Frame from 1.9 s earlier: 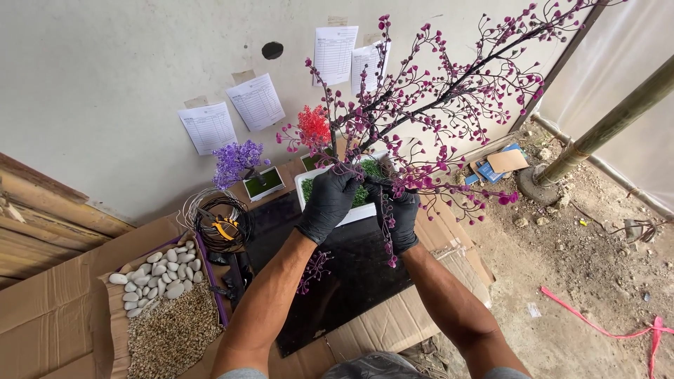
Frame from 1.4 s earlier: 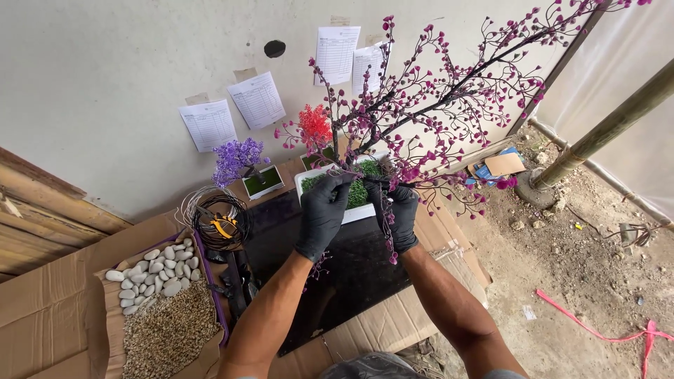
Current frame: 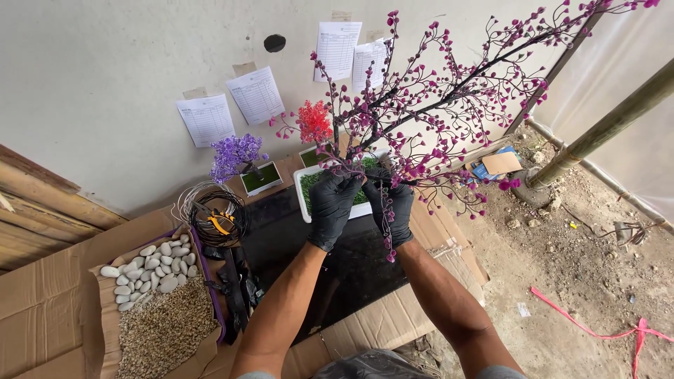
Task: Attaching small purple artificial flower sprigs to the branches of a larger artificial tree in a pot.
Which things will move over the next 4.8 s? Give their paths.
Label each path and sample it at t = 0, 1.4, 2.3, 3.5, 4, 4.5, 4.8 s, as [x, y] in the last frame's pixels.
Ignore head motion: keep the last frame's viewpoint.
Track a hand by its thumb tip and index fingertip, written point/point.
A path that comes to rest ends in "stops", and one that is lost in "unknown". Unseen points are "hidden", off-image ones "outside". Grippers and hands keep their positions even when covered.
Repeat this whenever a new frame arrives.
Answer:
small purple flower sprig: [341, 167] [334, 182] [351, 166] [347, 171] [346, 171] [325, 191] [325, 191]
left hand: [354, 178]/[353, 163] [361, 178]/[362, 175] [362, 176]/[358, 169] [368, 173]/[361, 165] [359, 176]/[355, 169] [321, 248]/[325, 241] [335, 301]/[335, 290]
right hand: [358, 176]/[364, 168] [365, 178]/[382, 155] [357, 181]/[368, 171] [370, 185]/[371, 174] [367, 180]/[375, 175] [344, 231]/[348, 229] [326, 266]/[308, 252]

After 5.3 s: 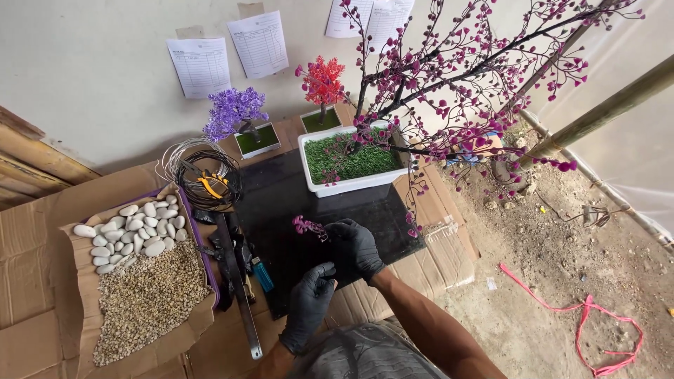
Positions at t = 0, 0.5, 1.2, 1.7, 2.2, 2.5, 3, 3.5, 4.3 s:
small purple flower sprig: [311, 227] [315, 237] [321, 228] [315, 222] [330, 225] [321, 235] [327, 237] [322, 237] [333, 229]
left hand: [334, 282]/[332, 264] [313, 246]/[316, 237] [304, 225]/[304, 221] [315, 232]/[301, 220] [322, 260]/[305, 237] [319, 249]/[317, 246] [337, 252]/[335, 252] [334, 248]/[334, 246] [332, 244]/[328, 237]
right hand: [331, 236]/[326, 229] [329, 250]/[328, 237] [340, 237]/[340, 229] [332, 238]/[335, 231] [342, 244]/[341, 235] [332, 256]/[335, 246] [342, 247]/[345, 249] [340, 255]/[342, 253] [341, 224]/[343, 226]

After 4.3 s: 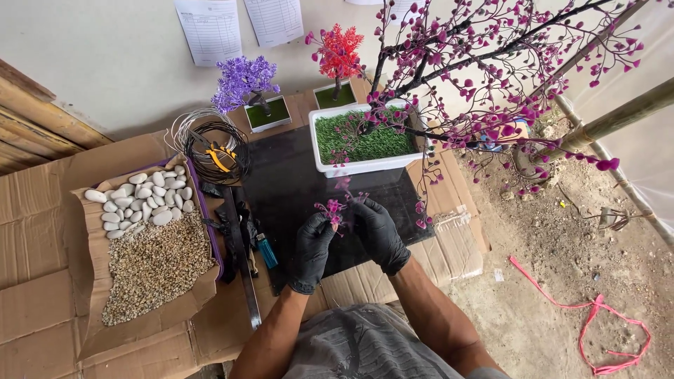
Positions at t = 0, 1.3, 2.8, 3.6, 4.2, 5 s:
small purple flower sprig: [337, 211] [345, 212] [326, 190] [352, 212] [345, 217] [345, 217]
small purple flower sprig: hidden hidden hidden [382, 243] [418, 177] [418, 169]
left hand: [337, 225]/[334, 217] [360, 235]/[363, 234] [347, 204]/[347, 201] [369, 228]/[372, 217] [373, 153]/[377, 137] [382, 128]/[385, 119]
right hand: [348, 205]/[350, 208] [363, 229]/[365, 223] [342, 217]/[346, 211] [365, 221]/[369, 217] [392, 153]/[397, 151] [385, 139]/[383, 145]

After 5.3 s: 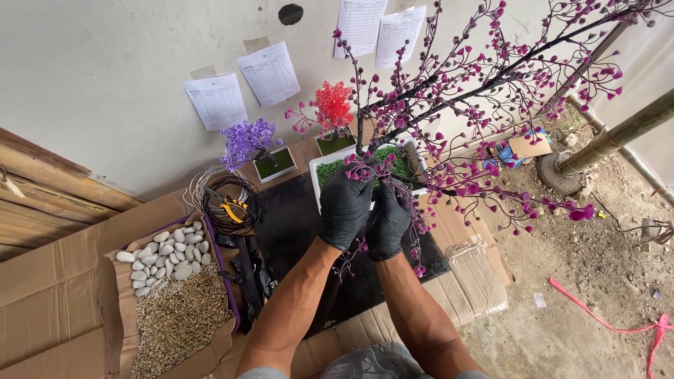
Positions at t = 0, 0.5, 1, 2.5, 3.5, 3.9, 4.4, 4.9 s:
small purple flower sprig: [414, 210] [414, 214] [416, 213] [414, 215] [409, 215] [404, 216] [396, 214] [388, 210]
right hand: [381, 178]/[384, 192] [383, 178]/[382, 189] [378, 177]/[379, 186] [375, 175]/[376, 188] [367, 171]/[375, 170] [366, 173]/[368, 171] [372, 198]/[378, 183] [386, 203]/[397, 190]

